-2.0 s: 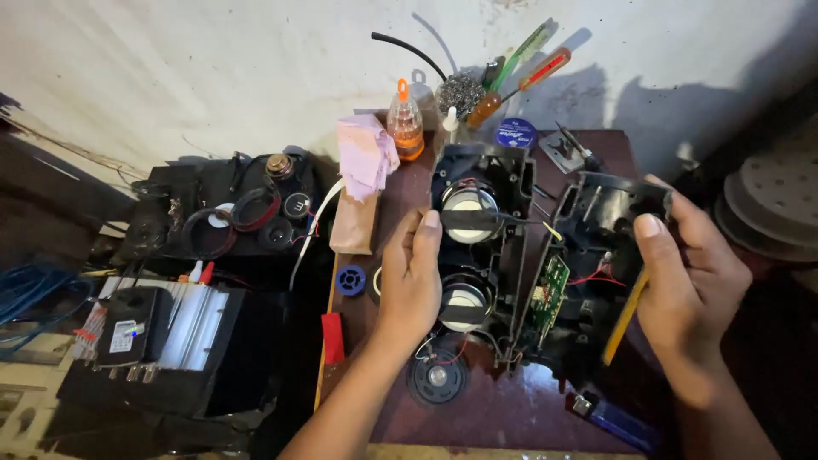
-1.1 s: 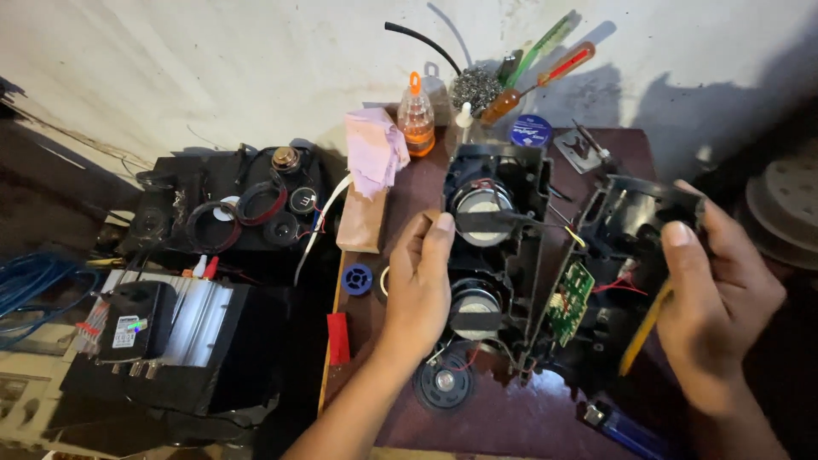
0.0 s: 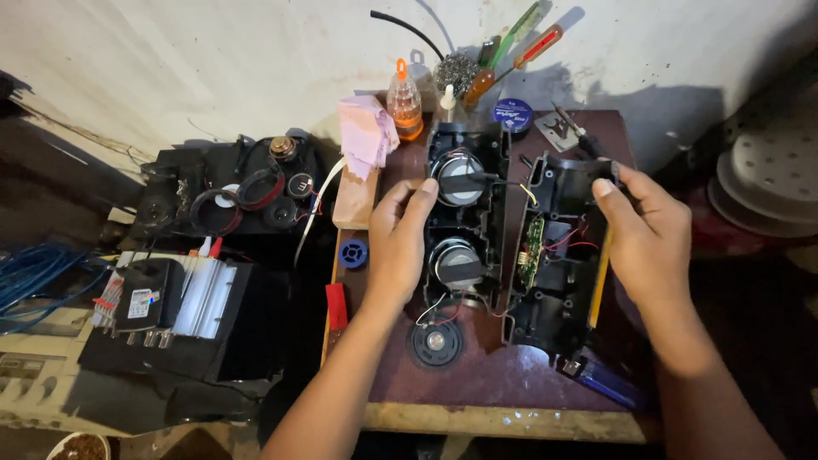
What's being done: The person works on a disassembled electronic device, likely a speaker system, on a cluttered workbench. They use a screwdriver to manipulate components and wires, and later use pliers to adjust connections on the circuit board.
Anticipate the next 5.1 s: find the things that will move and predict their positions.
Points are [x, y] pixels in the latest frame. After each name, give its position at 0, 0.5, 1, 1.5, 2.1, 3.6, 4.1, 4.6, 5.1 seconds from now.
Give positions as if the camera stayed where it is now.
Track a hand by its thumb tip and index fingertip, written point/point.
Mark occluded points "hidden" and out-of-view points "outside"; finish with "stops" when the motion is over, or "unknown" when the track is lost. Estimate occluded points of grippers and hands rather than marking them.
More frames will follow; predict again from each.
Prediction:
black speaker housing half with two silver drivers: [463, 220] [462, 226] [456, 224] [451, 231] [467, 248] [448, 208] [452, 202] stops
black speaker housing half with circuit board and yellow strip: [559, 256] [550, 273] [538, 278] [535, 281] [535, 281] [540, 272] [543, 267] stops
left hand: [429, 184]/[440, 199] [434, 188]/[441, 202] [436, 182]/[434, 191] [441, 184]/[433, 189] [480, 200]/[452, 199] [426, 163]/[410, 164] [414, 160]/[426, 155] [413, 161]/[413, 197] [416, 160]/[425, 186]
right hand: [601, 185]/[597, 163] [580, 199]/[580, 184] [562, 206]/[566, 192] [565, 211]/[570, 194] [567, 207]/[577, 188] [578, 202]/[581, 184] [580, 197]/[589, 179] stops

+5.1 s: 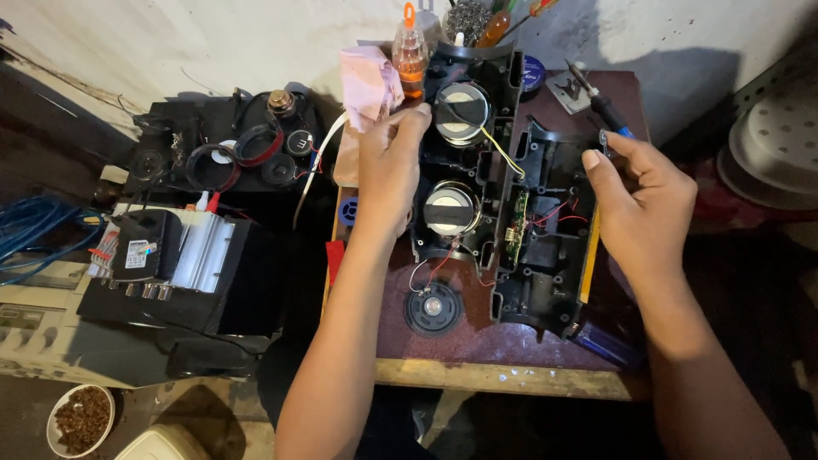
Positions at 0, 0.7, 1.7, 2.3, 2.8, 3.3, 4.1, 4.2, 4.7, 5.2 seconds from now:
black speaker housing half with two silver drivers: [463, 158] [468, 163] [472, 163] [464, 171] [456, 206] [460, 211] stops
black speaker housing half with circuit board and yellow strip: [547, 227] [544, 231] [541, 238] [539, 244] [541, 259] [546, 255] [550, 252] [551, 256] [551, 258] [560, 259]
small round black speaker with white and red wires: [433, 307] [433, 307] [433, 307] [433, 307] [433, 307] [433, 307] [433, 307] [433, 307] [433, 323] [440, 337]
left hand: [424, 110]/[432, 139] [429, 113]/[432, 141] [433, 120]/[440, 115] [435, 120]/[438, 151] [438, 148]/[414, 177] [436, 155]/[441, 166] [382, 202]/[389, 180] [381, 249]/[393, 239] [414, 314]/[418, 310] [446, 341]/[448, 326]
right hand: [593, 155]/[599, 140] [588, 156]/[596, 142] [586, 156]/[596, 143] [584, 159]/[593, 150] [577, 177]/[585, 166] [585, 178]/[592, 168] [599, 167]/[608, 162] [602, 166]/[612, 160] [612, 161]/[617, 159] [628, 173]/[625, 161]

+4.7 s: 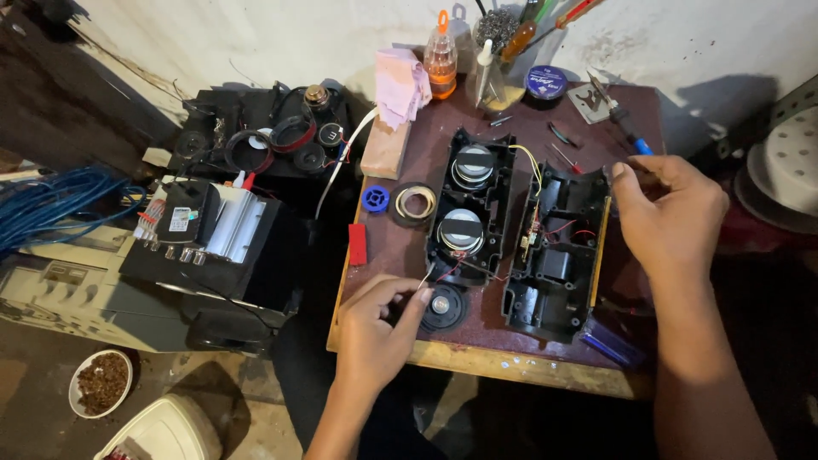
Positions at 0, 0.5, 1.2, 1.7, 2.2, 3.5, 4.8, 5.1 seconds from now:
small round black speaker with white and red wires: [441, 305] [446, 316] [453, 322] [459, 319] [483, 323] [485, 316] hidden hidden
left hand: [425, 292]/[428, 290] [453, 316]/[455, 304] [462, 319]/[457, 294] [449, 292]/[457, 294] [441, 256]/[428, 226] [468, 296]/[439, 230] [463, 297]/[439, 232] [462, 296]/[443, 243]
right hand: [624, 167]/[628, 166] [635, 175]/[632, 164] [480, 303]/[475, 298] [472, 297]/[468, 289] [487, 304]/[486, 296] [486, 271]/[486, 277] [486, 267]/[483, 276] [480, 265]/[481, 279]

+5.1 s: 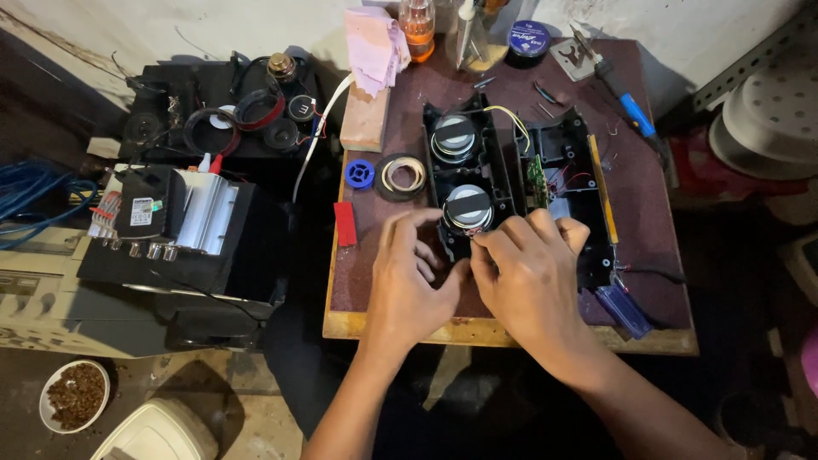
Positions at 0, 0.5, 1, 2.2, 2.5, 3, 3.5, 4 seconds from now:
screwdriver with clear handle and red collar: hidden hidden hidden hidden hidden [644, 75] [593, 162] [529, 254]
left hand: [463, 268]/[439, 214] [459, 259]/[456, 229] [464, 262]/[451, 228] [467, 257]/[451, 215] [467, 256]/[449, 216] [468, 255]/[447, 215] [469, 257]/[444, 217] [480, 264]/[477, 242]
right hand: [480, 235]/[482, 248] [475, 236]/[476, 244] [476, 236]/[476, 243] [605, 154]/[599, 137] [608, 156]/[598, 147] [617, 105]/[620, 103] [602, 175]/[598, 146] [520, 250]/[523, 242]

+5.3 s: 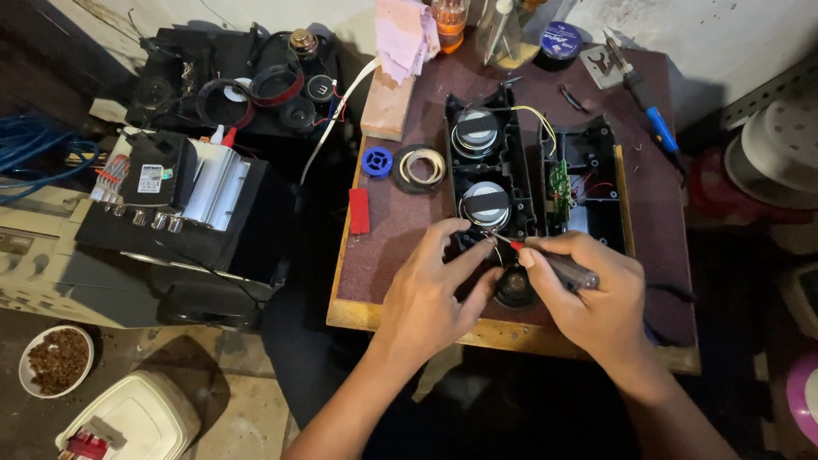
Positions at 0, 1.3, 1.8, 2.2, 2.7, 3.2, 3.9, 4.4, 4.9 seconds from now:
screwdriver with clear handle and red collar: [539, 254] [545, 232] [545, 228] [548, 217] [546, 212] [547, 210] [614, 203] [640, 128] [671, 183]
left hand: [494, 270]/[493, 243] [490, 273]/[493, 245] [492, 269]/[494, 246] [491, 269]/[490, 248] [495, 268]/[484, 252] [493, 273]/[480, 258] [500, 271]/[489, 256] [497, 272]/[493, 262] [495, 270]/[489, 245]
right hand: [525, 249]/[536, 246] [529, 229]/[535, 215] [519, 229]/[525, 213] [516, 223]/[524, 210] [519, 216]/[525, 209] [519, 215]/[524, 207] [597, 194]/[593, 202] [633, 136]/[641, 124] [675, 199]/[682, 181]

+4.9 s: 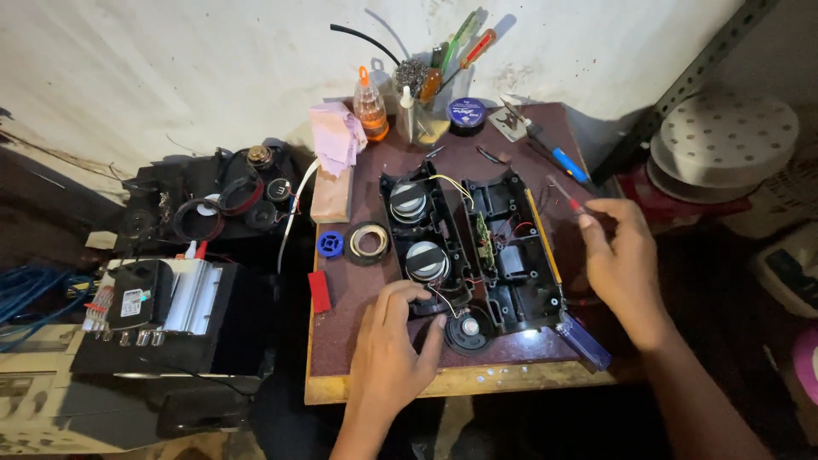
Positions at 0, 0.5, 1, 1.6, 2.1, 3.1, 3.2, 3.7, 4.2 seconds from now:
small round black speaker with white and red wires: [469, 327] [469, 327] [469, 327] [469, 327] [469, 327] [456, 338] stops
screwdriver with clear handle and red collar: [579, 210] [565, 245] [572, 237] [583, 219] [563, 248] [561, 256] stops
left hand: [439, 319]/[428, 298] [440, 318]/[423, 283] [420, 307]/[412, 262] [428, 299]/[414, 254] [423, 295]/[413, 253] [423, 295]/[414, 256] [425, 293]/[415, 254] [426, 295]/[419, 257] [426, 296]/[420, 263]
right hand: [589, 222]/[590, 205] [568, 246]/[573, 233] [488, 285]/[492, 276] [583, 225]/[589, 212] [563, 249]/[573, 233] [444, 291]/[447, 296] stops

